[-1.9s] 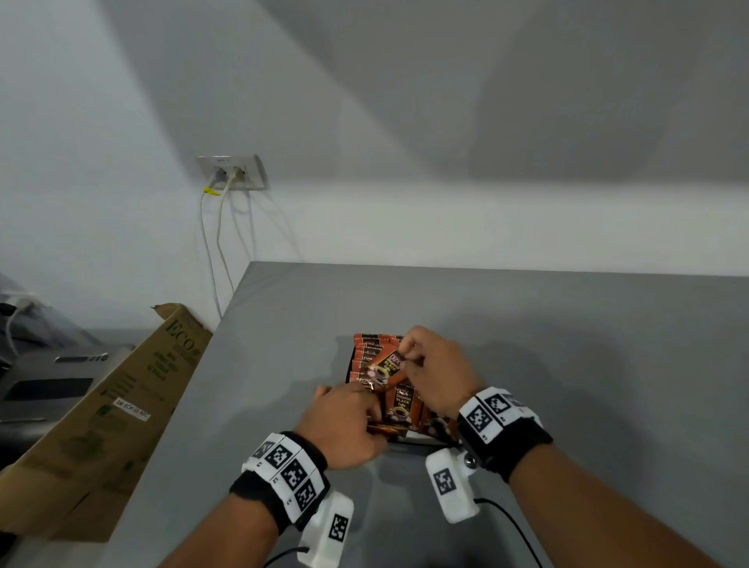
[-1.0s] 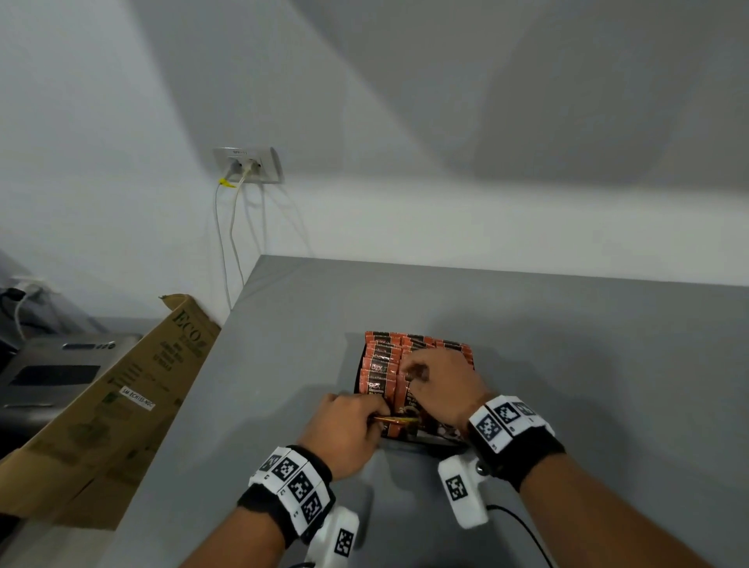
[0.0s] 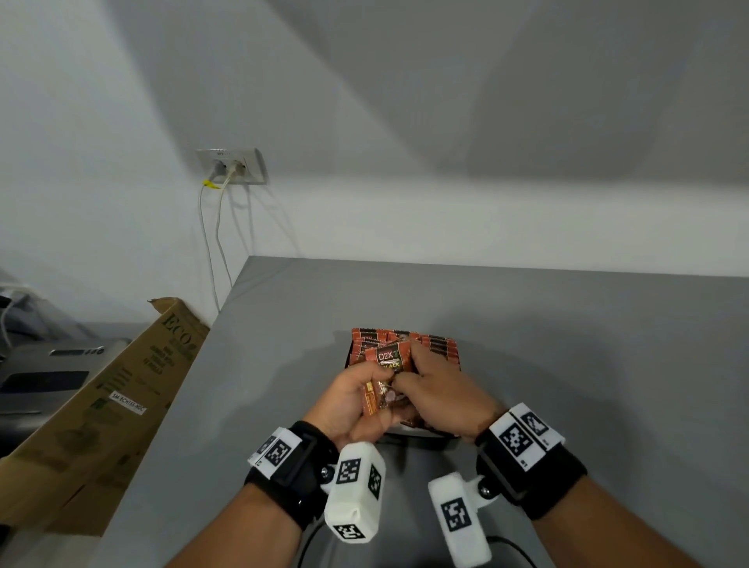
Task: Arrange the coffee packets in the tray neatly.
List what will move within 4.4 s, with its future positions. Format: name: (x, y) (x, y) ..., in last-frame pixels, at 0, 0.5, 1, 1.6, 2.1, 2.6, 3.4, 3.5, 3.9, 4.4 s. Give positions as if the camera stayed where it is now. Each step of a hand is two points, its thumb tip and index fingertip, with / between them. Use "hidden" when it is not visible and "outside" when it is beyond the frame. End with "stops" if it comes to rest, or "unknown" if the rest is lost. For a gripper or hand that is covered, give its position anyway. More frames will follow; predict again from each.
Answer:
bunch of orange coffee packets: (385, 372) (389, 381) (382, 369) (370, 370) (384, 348) (383, 352) (391, 356) (396, 351) (394, 362) (392, 360)
left hand: (395, 370)/(419, 359) (397, 381)/(416, 356) (390, 360)/(401, 349) (373, 331)/(389, 344) (395, 355)/(386, 328) (389, 362)/(388, 335) (382, 368)/(390, 348) (373, 363)/(382, 346) (396, 388)/(396, 358) (383, 369)/(378, 341)
right hand: (390, 374)/(377, 357) (383, 411)/(365, 343) (423, 338)/(420, 340) (422, 339)/(411, 335) (410, 352)/(398, 344) (413, 348)/(398, 341) (415, 348)/(400, 344) (428, 338)/(413, 333) (417, 354)/(403, 349) (416, 360)/(403, 346)

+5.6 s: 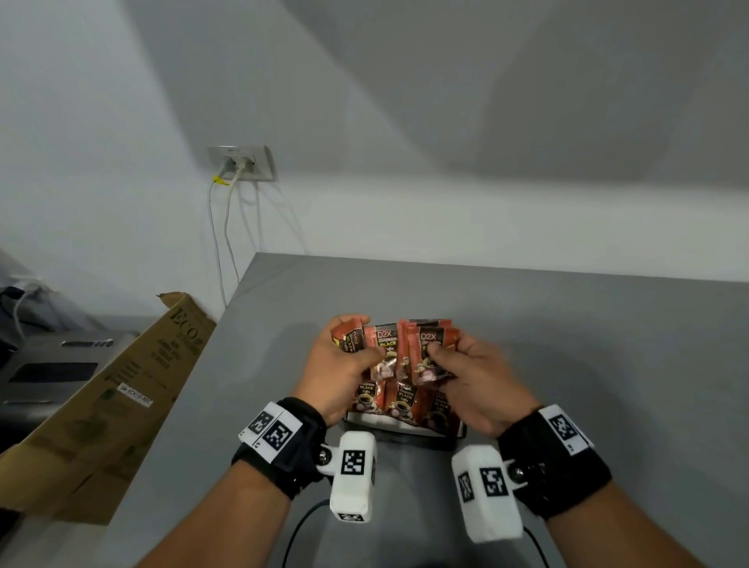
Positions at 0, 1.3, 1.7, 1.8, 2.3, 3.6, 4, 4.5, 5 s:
bunch of orange coffee packets: (394, 350) (389, 364) (388, 374) (388, 375) (378, 353) (334, 357) (328, 366) (353, 370) (340, 362)
orange coffee packet: hidden hidden hidden hidden hidden (367, 358) (364, 395) (361, 404) (361, 404)
left hand: (382, 355)/(369, 322) (401, 369)/(420, 356) (405, 370)/(416, 350) (406, 375)/(416, 357) (406, 365)/(386, 312) (367, 370)/(348, 336) (335, 369)/(330, 338) (372, 395)/(359, 352) (355, 373)/(352, 349)
right hand: (425, 349)/(411, 336) (384, 415)/(382, 311) (378, 410)/(363, 338) (377, 415)/(362, 335) (406, 341)/(401, 340) (380, 353)/(375, 352) (386, 393)/(375, 392) (373, 368)/(370, 361) (420, 397)/(412, 392)

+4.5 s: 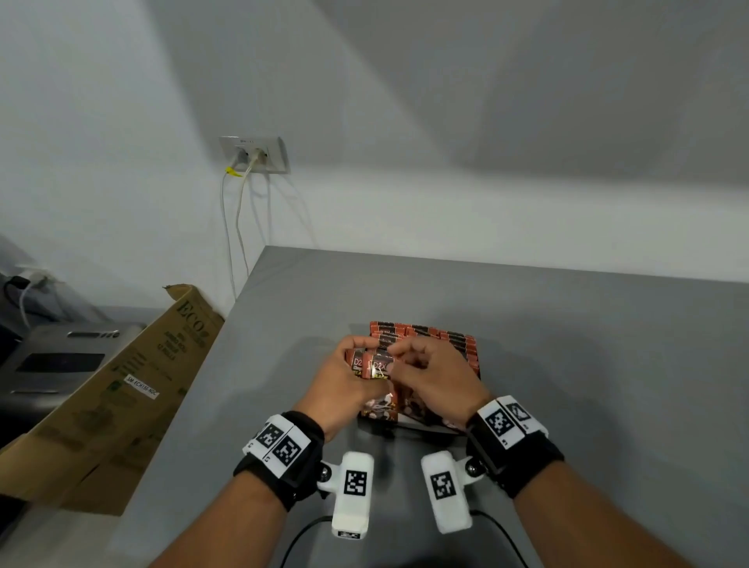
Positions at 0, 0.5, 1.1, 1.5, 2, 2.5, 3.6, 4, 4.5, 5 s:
bunch of orange coffee packets: (370, 365) (356, 358) (356, 360) (398, 366) (373, 358) (410, 372) (412, 373) hidden hidden hidden
left hand: (388, 391)/(376, 348) (371, 369)/(368, 345) (366, 379)/(371, 352) (420, 392)/(411, 350) (384, 377)/(387, 350) (429, 402)/(421, 356) (405, 372)/(410, 354) (378, 366)/(383, 356) (376, 360)/(379, 350) (408, 364)/(395, 322)
right hand: (391, 364)/(387, 356) (435, 394)/(427, 389) (438, 394)/(432, 387) (417, 368)/(414, 353) (471, 396)/(463, 397) (427, 380)/(425, 364) (424, 374)/(419, 356) (470, 396)/(461, 389) (456, 394)/(461, 371) (439, 371)/(461, 333)

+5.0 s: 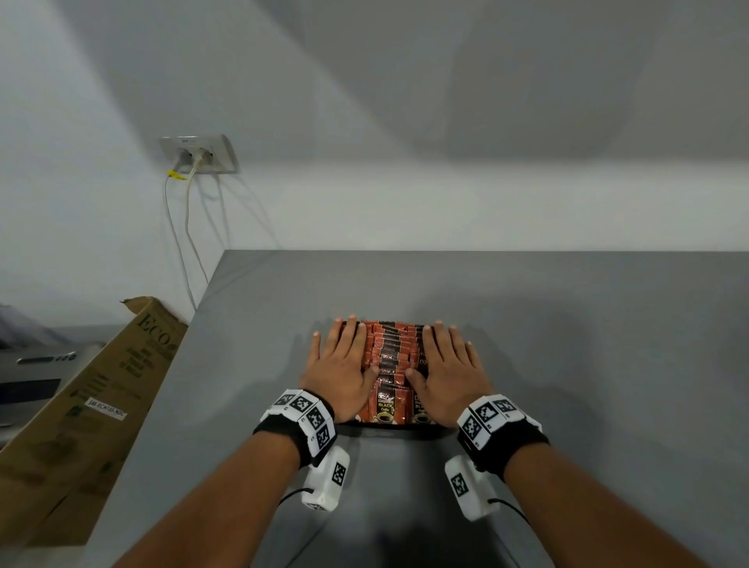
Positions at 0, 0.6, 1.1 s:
right hand: (408, 366)/(429, 326) (399, 364)/(417, 323) (393, 365)/(406, 322)

